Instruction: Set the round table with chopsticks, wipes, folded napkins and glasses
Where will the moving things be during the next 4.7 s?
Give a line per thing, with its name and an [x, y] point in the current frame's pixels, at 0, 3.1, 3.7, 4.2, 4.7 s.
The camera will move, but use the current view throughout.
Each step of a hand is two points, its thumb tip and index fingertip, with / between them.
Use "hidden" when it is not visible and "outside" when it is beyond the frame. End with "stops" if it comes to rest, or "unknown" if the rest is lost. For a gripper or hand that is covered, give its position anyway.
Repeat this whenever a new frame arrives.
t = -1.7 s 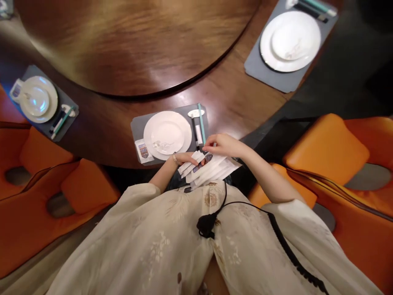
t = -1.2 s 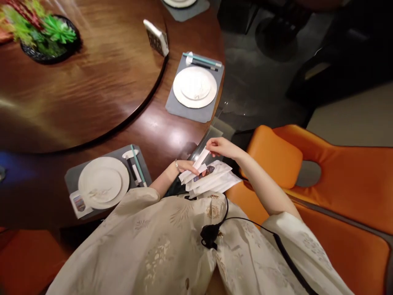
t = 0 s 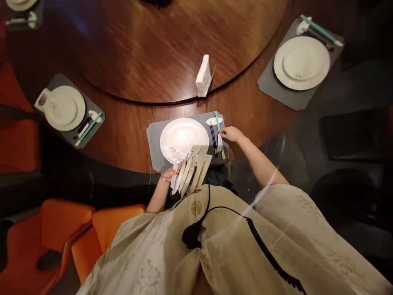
bunch of white packets: [192, 170] hidden [152, 188] [187, 179] [212, 135]
printed wet wipe packet: hidden hidden hidden [213, 178] [281, 150]
right hand: [221, 136]/[220, 136] [153, 165]/[151, 155] [156, 166]/[157, 162] [215, 175]/[215, 169] [282, 147]/[280, 147]

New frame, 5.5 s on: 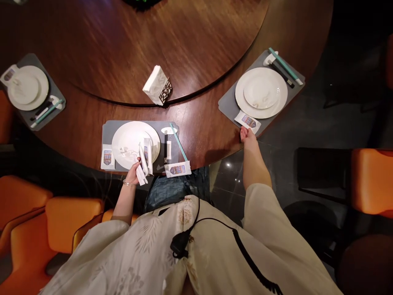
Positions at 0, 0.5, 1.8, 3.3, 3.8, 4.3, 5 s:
bunch of white packets: [145, 160] [145, 160] [131, 171] [224, 143] [244, 123] [264, 104] [344, 6]
printed wet wipe packet: [178, 170] [174, 170] [142, 174] [280, 170] [350, 95] [324, 10] outside
left hand: [140, 160]/[139, 160] [140, 161]/[139, 162] [124, 172]/[123, 171] [224, 142]/[223, 139] [237, 119]/[235, 115] [262, 109]/[265, 105] [352, 2]/[338, 13]
right hand: [249, 129]/[244, 127] [179, 174]/[172, 165] [178, 163]/[179, 160] [287, 178]/[281, 174] [356, 89]/[344, 101] [331, 5]/[330, 10] outside

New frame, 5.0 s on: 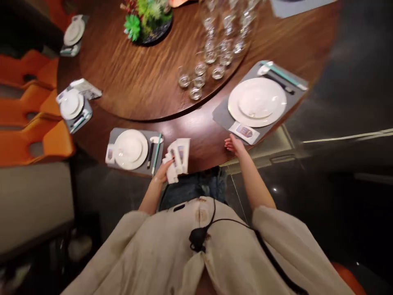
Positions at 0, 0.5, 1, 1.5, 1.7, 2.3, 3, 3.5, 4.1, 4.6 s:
bunch of white packets: [177, 158] [209, 170] [195, 186] [181, 220] [182, 223] [248, 197] [319, 120] [276, 123] [299, 60] [314, 43]
slim white toothpick packet: hidden hidden [171, 143] [155, 157] stops
slim white toothpick packet: hidden hidden hidden hidden hidden hidden [347, 100] [289, 84] [286, 82] [284, 81]
printed wet wipe packet: hidden hidden hidden hidden hidden hidden hidden hidden [311, 37] [319, 0]
left hand: [174, 160]/[174, 158] [207, 167]/[211, 167] [188, 187]/[192, 185] [178, 222]/[179, 222] [177, 223]/[180, 222] [228, 190]/[239, 187] [306, 117]/[313, 120] [268, 125]/[272, 123] [290, 60]/[295, 62] [306, 44]/[305, 44]
right hand: [232, 134]/[226, 140] [206, 154]/[209, 156] [173, 139]/[175, 141] [154, 151]/[154, 152] [156, 155]/[156, 154] [235, 202]/[232, 196] [344, 86]/[337, 91] [285, 76]/[285, 80] [314, 37]/[299, 51] [324, 4]/[312, 4]

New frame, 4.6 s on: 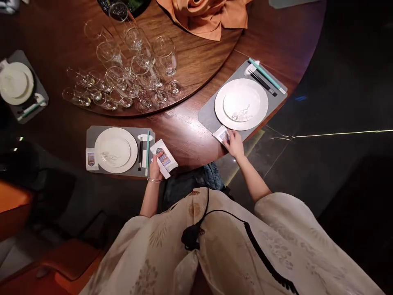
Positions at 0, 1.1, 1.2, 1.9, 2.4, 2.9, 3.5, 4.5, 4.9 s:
printed wet wipe packet: [222, 136] [230, 136] stops
printed wet wipe packet: hidden [266, 140] [298, 138] [340, 113] [309, 86] [356, 38] outside outside outside
slim white toothpick packet: hidden [213, 144] [226, 135] [289, 96] [269, 80] [268, 77] stops
slim white toothpick packet: hidden [214, 146] [229, 137] [273, 108] [258, 99] [294, 62] [312, 52] [321, 10] outside
left hand: [155, 153]/[162, 152] [214, 126]/[220, 133] [226, 118]/[232, 123] [265, 94]/[267, 92] [245, 92]/[249, 87] [282, 61]/[283, 67] [312, 49]/[303, 59] [321, 7]/[315, 17] outside
right hand: [224, 142]/[225, 133] [276, 137]/[268, 138] [305, 130]/[292, 133] [301, 101]/[294, 111] [274, 87]/[280, 92] [308, 44]/[303, 57] outside outside/[310, 6] [322, 3]/[314, 10]

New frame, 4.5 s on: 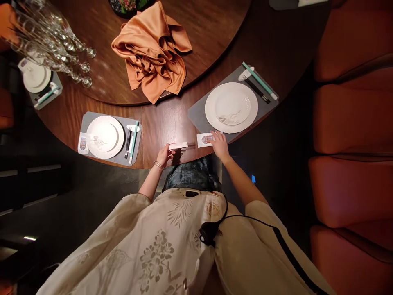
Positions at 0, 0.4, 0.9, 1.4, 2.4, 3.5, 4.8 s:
printed wet wipe packet: [206, 139] [213, 137] [208, 135] [214, 135] [218, 132] stops
slim white toothpick packet: [178, 146] [205, 146] [204, 146] [205, 143] [250, 117] [247, 106] outside
left hand: [171, 143]/[176, 146] [209, 136]/[206, 137] [198, 141]/[202, 141] [202, 138]/[205, 138] [271, 100]/[266, 105] [231, 94]/[229, 97] [231, 52]/[215, 57]
right hand: [212, 144]/[207, 141] [213, 149]/[210, 147] [216, 142]/[212, 132] [224, 144]/[216, 136] [289, 96]/[283, 102] [266, 97]/[275, 99] [254, 28]/[242, 24]

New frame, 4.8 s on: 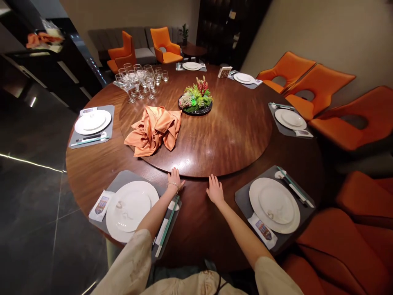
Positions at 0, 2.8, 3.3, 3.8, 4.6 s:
orange cloth napkin: hidden hidden [352, 79] [322, 101] [265, 128]

